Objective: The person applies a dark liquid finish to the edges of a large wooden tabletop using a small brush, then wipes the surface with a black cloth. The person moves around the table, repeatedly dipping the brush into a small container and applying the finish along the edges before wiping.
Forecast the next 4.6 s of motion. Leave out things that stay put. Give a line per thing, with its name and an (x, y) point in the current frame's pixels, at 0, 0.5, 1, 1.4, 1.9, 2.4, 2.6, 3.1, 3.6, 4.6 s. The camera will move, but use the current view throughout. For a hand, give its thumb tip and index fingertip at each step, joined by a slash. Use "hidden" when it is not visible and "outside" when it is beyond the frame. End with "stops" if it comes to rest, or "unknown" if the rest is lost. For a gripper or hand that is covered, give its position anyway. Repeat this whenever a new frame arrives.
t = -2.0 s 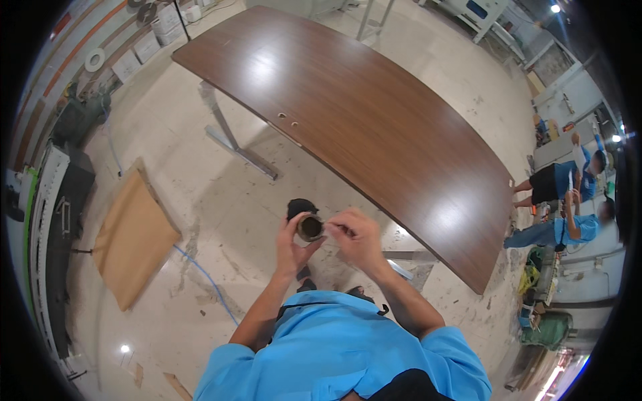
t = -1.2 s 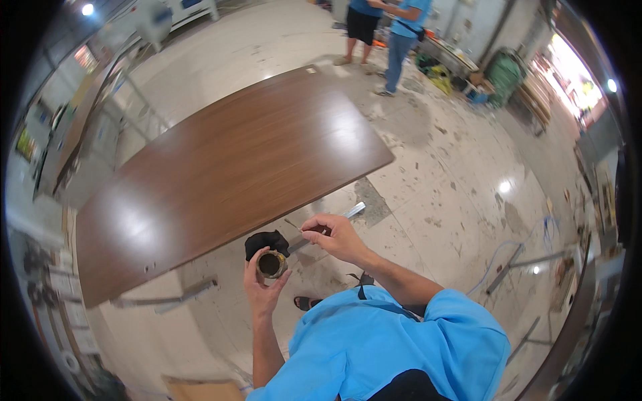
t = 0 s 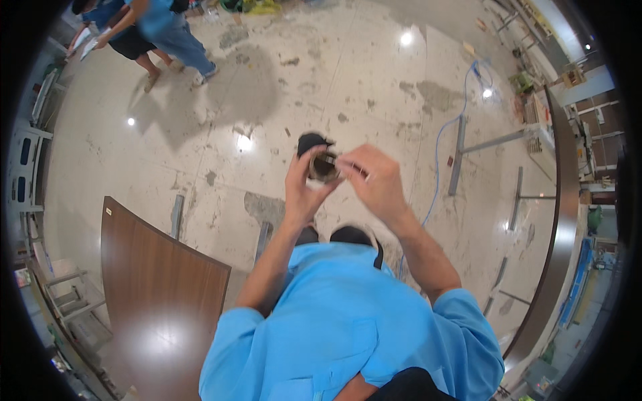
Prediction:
small jar of dark finish: (324, 166) (384, 47) (420, 6) (460, 1) (502, 15) (525, 28) (536, 37) (556, 87) (552, 123) (549, 118)
small thin brush: (346, 165) (403, 47) (423, 5) (461, 5) (500, 18) (522, 36) (532, 47) (552, 98) (547, 131) hidden
black cloth: (312, 143) (370, 46) (411, 6) (453, 5) (493, 19) (518, 36) (520, 44) (531, 68) (517, 80) (495, 77)
left hand: (341, 179)/(325, 148) (388, 74)/(377, 50) (420, 25)/(415, 10) (455, 17)/(456, 9) (493, 27)/(494, 21) (518, 42)/(519, 38) (519, 47)/(521, 46) (530, 67)/(533, 69) (518, 67)/(517, 68) (501, 78)/(495, 75)
right hand: (343, 168)/(342, 163) (401, 48)/(402, 46) (426, 9)/(428, 10) (461, 6)/(464, 4) (497, 16)/(502, 18) (518, 34)/(523, 35) (529, 45)/(533, 48) (549, 95)/(552, 99) (545, 129)/(548, 133) (518, 94)/(518, 95)

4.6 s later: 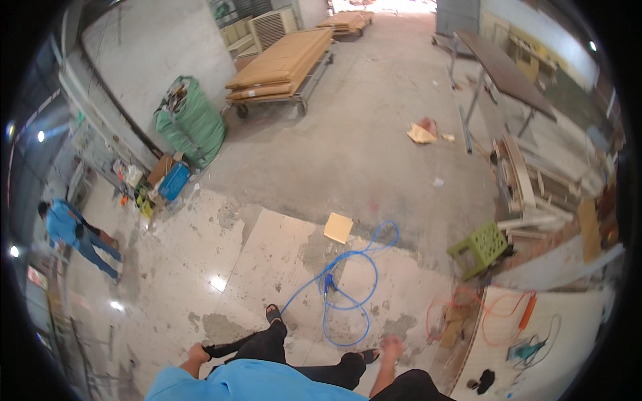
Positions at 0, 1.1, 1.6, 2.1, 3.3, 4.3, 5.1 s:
black cloth: (227, 348) (170, 300) (149, 268) (115, 252) (102, 240) (118, 237) (124, 243)
left hand: (210, 358)/(203, 350) (172, 302)/(177, 307) (144, 270)/(146, 272) (116, 253)/(119, 256) (97, 240)/(99, 243) (116, 231)/(119, 231) (124, 242)/(127, 243)
right hand: (389, 339)/(392, 339) (231, 207)/(233, 209) (163, 193)/(166, 194) (155, 198)/(155, 198) (127, 202)/(128, 203) (120, 199)/(121, 199) (108, 246)/(110, 246)

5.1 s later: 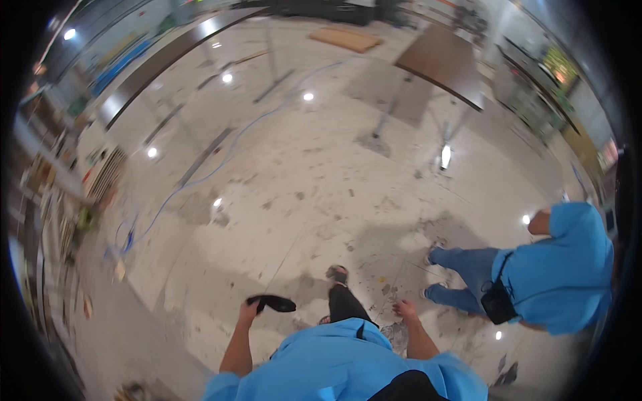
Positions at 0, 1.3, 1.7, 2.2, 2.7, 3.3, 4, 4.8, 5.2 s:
black cloth: (272, 303) (193, 203) (224, 138) (249, 54) (259, 17) (242, 19) (244, 19) (317, 11) (354, 25)
flat metal scraper blade: hidden hidden hidden (254, 6) (254, 6) (254, 6) (256, 14) (326, 18) (365, 27)
left hand: (259, 300)/(259, 300) (196, 196)/(194, 201) (222, 138)/(223, 139) (257, 50)/(259, 49) (249, 13)/(250, 12) (244, 17)/(244, 16) (244, 16)/(242, 18) (321, 10)/(320, 12) (353, 20)/(358, 22)
right hand: (396, 301)/(395, 303) (330, 218)/(328, 223) (319, 137)/(318, 141) (331, 99)/(331, 103) (350, 81)/(355, 84) (262, 6)/(261, 5) (259, 16)/(259, 15) (319, 12)/(320, 12) (362, 27)/(362, 29)

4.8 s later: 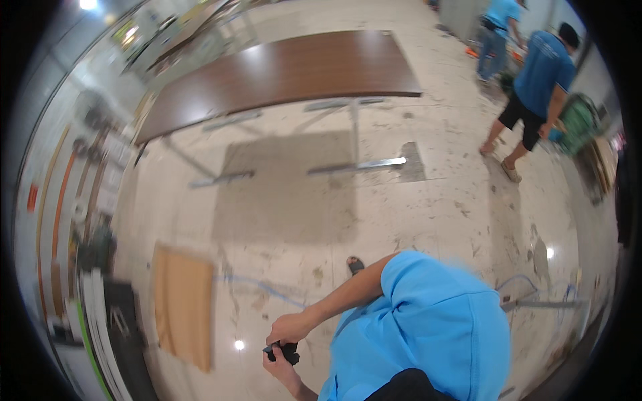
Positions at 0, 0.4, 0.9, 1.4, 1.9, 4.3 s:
black cloth: (284, 352) (284, 231) (240, 122) (297, 67) stops
flat metal scraper blade: (319, 303) (293, 193) (388, 170) (420, 112) (425, 97) (394, 95)
left hand: (273, 344)/(275, 345) (267, 238)/(263, 228) (238, 103)/(239, 102) (309, 76)/(312, 70) stops
right hand: (280, 346)/(274, 344) (295, 202)/(293, 204) (389, 170)/(387, 170) (421, 119)/(423, 117) (425, 104)/(426, 101) (397, 105)/(397, 100)

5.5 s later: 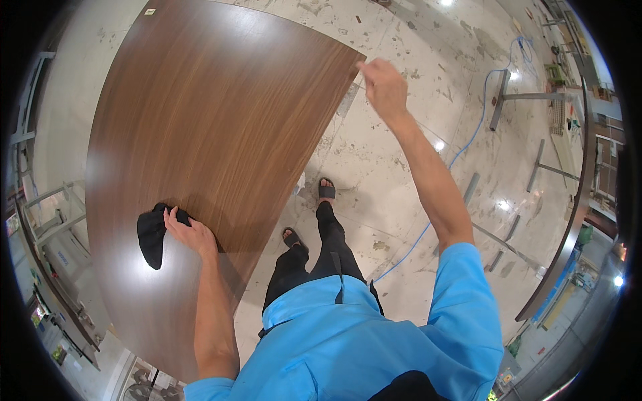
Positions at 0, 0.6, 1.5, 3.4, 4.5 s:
black cloth: (154, 233) (153, 233) (188, 110) stops
flat metal scraper blade: (358, 67) (373, 76) (368, 43) (351, 82) (355, 79)
left hand: (187, 220)/(174, 208) (183, 220)/(171, 208) (227, 102)/(221, 77) stops
right hand: (368, 75)/(358, 66) (366, 84)/(369, 78) (369, 52)/(368, 43) (365, 84)/(360, 75) (368, 83)/(367, 78)

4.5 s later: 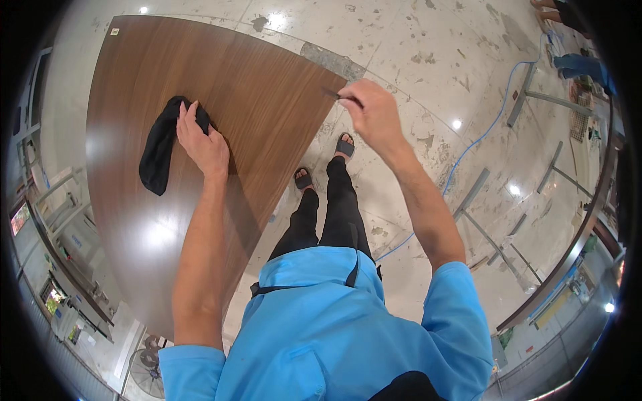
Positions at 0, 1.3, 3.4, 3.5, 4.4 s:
black cloth: (162, 142) (162, 139) (139, 226) stops
flat metal scraper blade: (335, 95) (337, 75) (345, 83) (340, 96) (322, 102)
left hand: (205, 124)/(195, 101) (204, 121)/(193, 98) (174, 219)/(160, 208) (174, 218)/(160, 207) (173, 213)/(159, 203)
right hand: (351, 99)/(350, 93) (352, 94)/(349, 88) (353, 89)/(348, 84) (349, 104)/(343, 97) (335, 117)/(326, 108)

